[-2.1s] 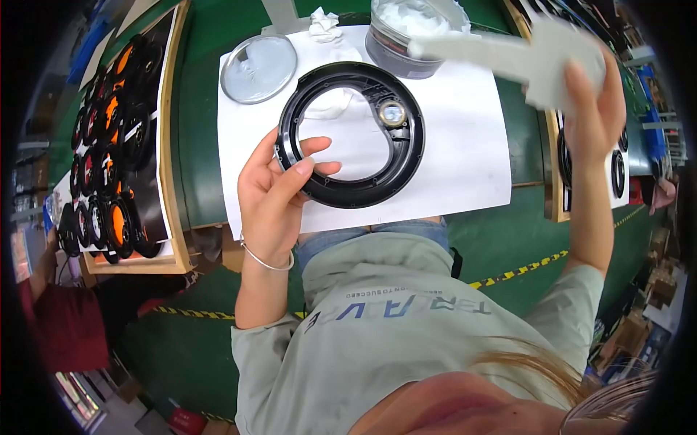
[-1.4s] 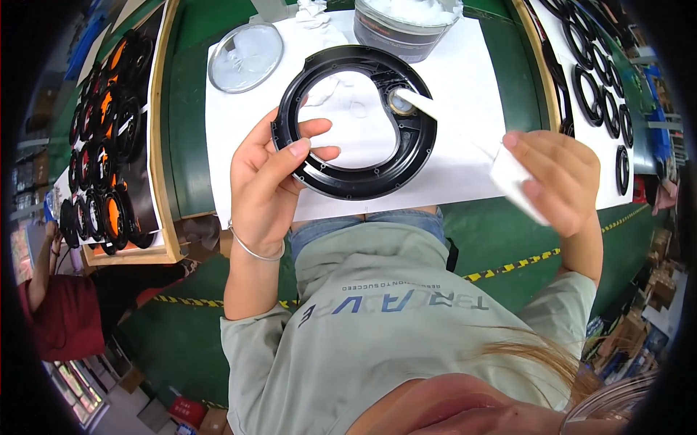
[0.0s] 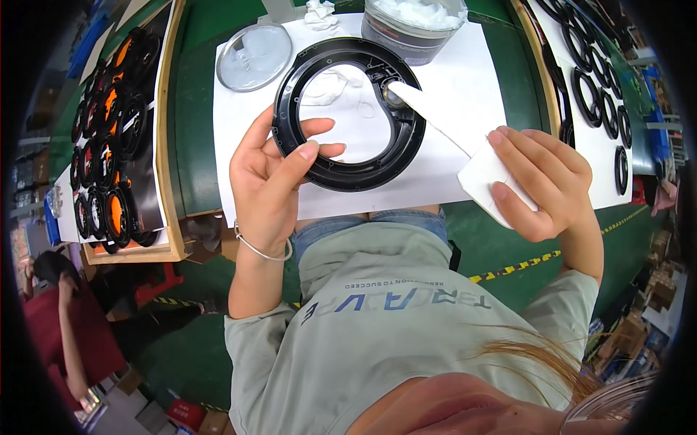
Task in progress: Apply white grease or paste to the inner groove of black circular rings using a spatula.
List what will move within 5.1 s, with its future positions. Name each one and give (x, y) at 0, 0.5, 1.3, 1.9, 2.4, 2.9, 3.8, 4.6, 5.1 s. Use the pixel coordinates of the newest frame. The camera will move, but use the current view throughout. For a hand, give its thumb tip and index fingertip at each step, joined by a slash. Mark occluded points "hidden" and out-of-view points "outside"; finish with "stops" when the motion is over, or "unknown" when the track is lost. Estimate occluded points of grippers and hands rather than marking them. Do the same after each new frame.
black circular ring: (348, 114) (348, 115) (343, 113) (341, 108) (341, 108) (344, 105) (326, 108) (342, 110) (337, 106)
white plastic spatula: (465, 145) (465, 146) (463, 149) (461, 136) (460, 141) (477, 130) (490, 97) (450, 144) (442, 142)
left hand: (310, 143)/(295, 101) (309, 146)/(295, 100) (309, 148)/(289, 102) (313, 148)/(286, 99) (313, 148)/(285, 98) (324, 147)/(293, 98) (299, 147)/(276, 104) (306, 150)/(283, 101) (310, 152)/(284, 99)
right hand: (503, 171)/(511, 183) (502, 172)/(508, 188) (501, 177)/(513, 182) (504, 157)/(508, 158) (496, 168)/(510, 169) (511, 152)/(521, 128) (510, 130)/(502, 116) (471, 177)/(475, 171) (471, 180)/(467, 175)

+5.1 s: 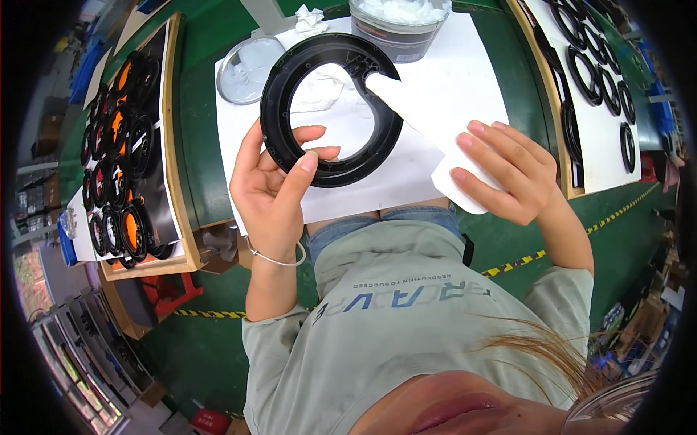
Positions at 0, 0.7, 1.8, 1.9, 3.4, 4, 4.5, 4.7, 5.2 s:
white plastic spatula: (438, 134) (442, 129) (454, 60) (456, 62) (435, 129) (437, 127) (441, 130) (436, 132) (443, 131)
left hand: (309, 156)/(280, 108) (304, 157)/(275, 111) (296, 156)/(268, 115) (294, 156)/(267, 117) unknown
right hand: (471, 170)/(465, 164) (483, 159)/(480, 151) (488, 92)/(473, 76) (487, 98)/(471, 83) (460, 168)/(461, 158) (466, 167)/(464, 158) (471, 171)/(471, 160) (467, 173)/(468, 162) (473, 169)/(476, 160)

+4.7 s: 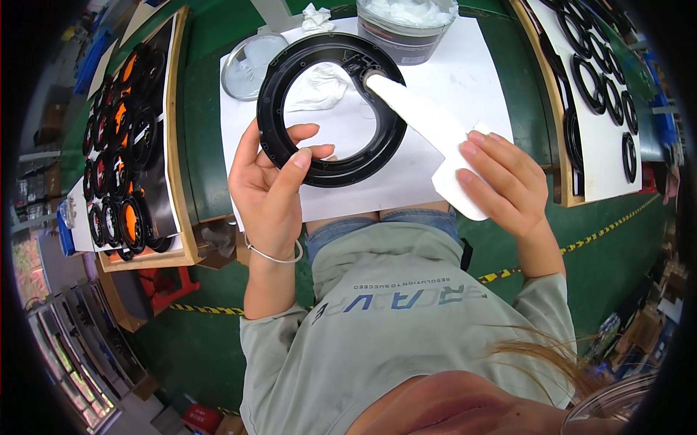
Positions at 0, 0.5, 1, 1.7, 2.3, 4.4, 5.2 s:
black circular ring: (332, 110) (332, 111) (332, 113) (366, 88) (611, 163) hidden hidden
white plastic spatula: (439, 135) (446, 134) (448, 138) (536, 55) outside (528, 5) outside
black circular ring: hidden hidden hidden hidden hidden (147, 207) (151, 231)
right hand: (468, 176)/(469, 166) (475, 174)/(478, 164) (478, 179)/(486, 167) (570, 81)/(566, 64) (491, 7)/outside (543, 19)/(533, 12) outside

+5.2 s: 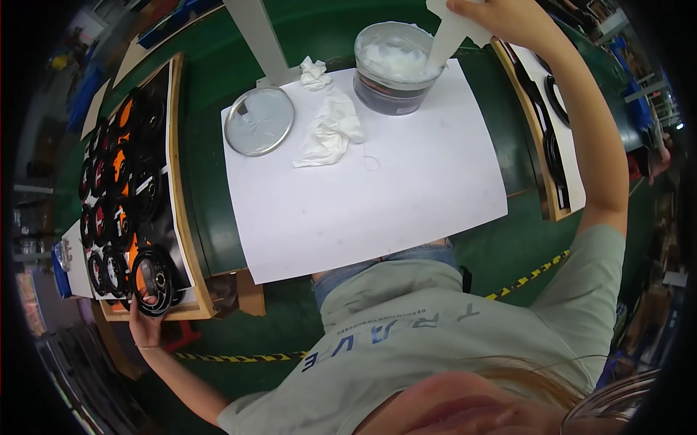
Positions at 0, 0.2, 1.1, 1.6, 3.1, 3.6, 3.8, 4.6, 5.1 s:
white plastic spatula: (450, 30) (449, 34) (449, 36) (456, 35) (464, 149) (460, 172) (505, 155) (466, 64) (447, 34)
black circular ring: (155, 282) (143, 276) (311, 181) (310, 184) (368, 166) (368, 168) (361, 167) (336, 182) (341, 181)
left hand: (131, 297)/(142, 286) (127, 301)/(131, 284) (268, 206)/(289, 194) (309, 240)/(289, 202) (338, 222)/(336, 174) (343, 225)/(340, 180) (343, 228)/(337, 179) (323, 239)/(310, 187) (325, 240)/(313, 186)
right hand: (457, 3)/outside (457, 3)/outside (464, 9)/(463, 7) (470, 12)/(467, 10) (501, 163)/(512, 159) (501, 181)/(498, 196) (526, 156)/(533, 150) (495, 63)/(500, 49) (464, 13)/outside

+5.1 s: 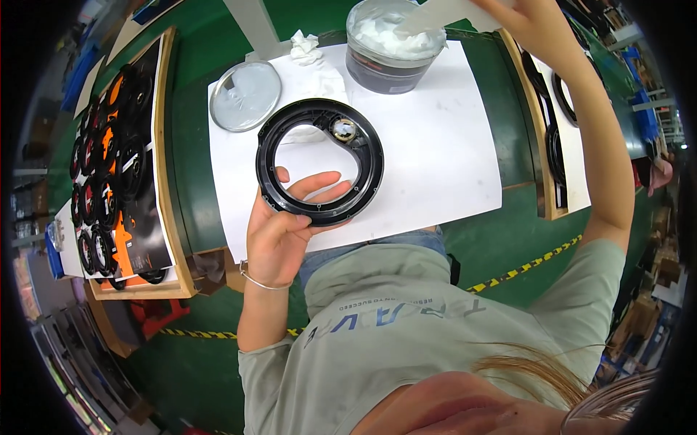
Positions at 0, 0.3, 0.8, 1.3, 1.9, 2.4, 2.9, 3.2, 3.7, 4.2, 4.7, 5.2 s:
white plastic spatula: (446, 11) (453, 7) (489, 19) (475, 61) (509, 45) (495, 72) (475, 114) (465, 138) (459, 158) (506, 100) (432, 1) (459, 19)
black circular ring: (320, 162) (316, 164) (314, 164) (317, 165) (325, 165) (321, 168) (343, 161) (341, 163) (336, 160) (330, 160) (321, 180) (322, 179)
left hand: (302, 224)/(291, 167) (298, 226)/(285, 171) (297, 224)/(285, 167) (300, 224)/(289, 170) (304, 223)/(295, 169) (299, 226)/(292, 174) (315, 226)/(311, 161) (309, 228)/(307, 163) (313, 225)/(304, 166) (314, 220)/(301, 161) (321, 231)/(296, 175) (323, 231)/(297, 174)
right hand: outside outside (511, 11)/(514, 9) (509, 86)/(508, 71) (536, 58)/(535, 47) (528, 78)/(520, 65) (512, 118)/(509, 93) (498, 151)/(495, 137) (482, 188)/(491, 169) (523, 121)/(525, 99) outside outside

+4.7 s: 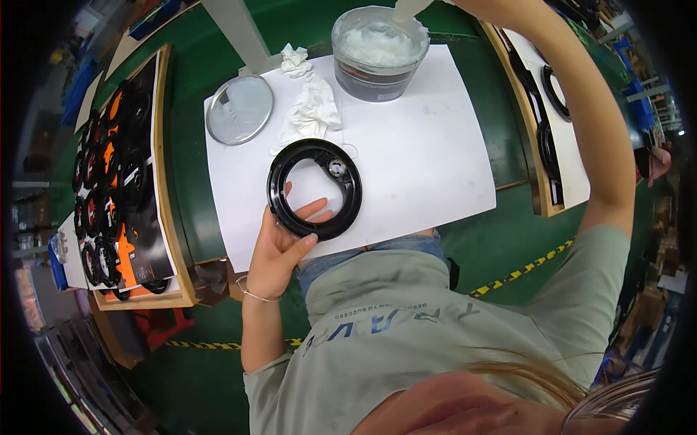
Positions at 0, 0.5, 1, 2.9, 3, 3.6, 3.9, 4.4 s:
white plastic spatula: (409, 8) (436, 23) (410, 13) (380, 19) (382, 17) (395, 40) (387, 89) (426, 11)
right hand: outside outside outside (385, 4)/outside (387, 1)/outside (413, 50)/(405, 33) (412, 132)/(395, 109) outside

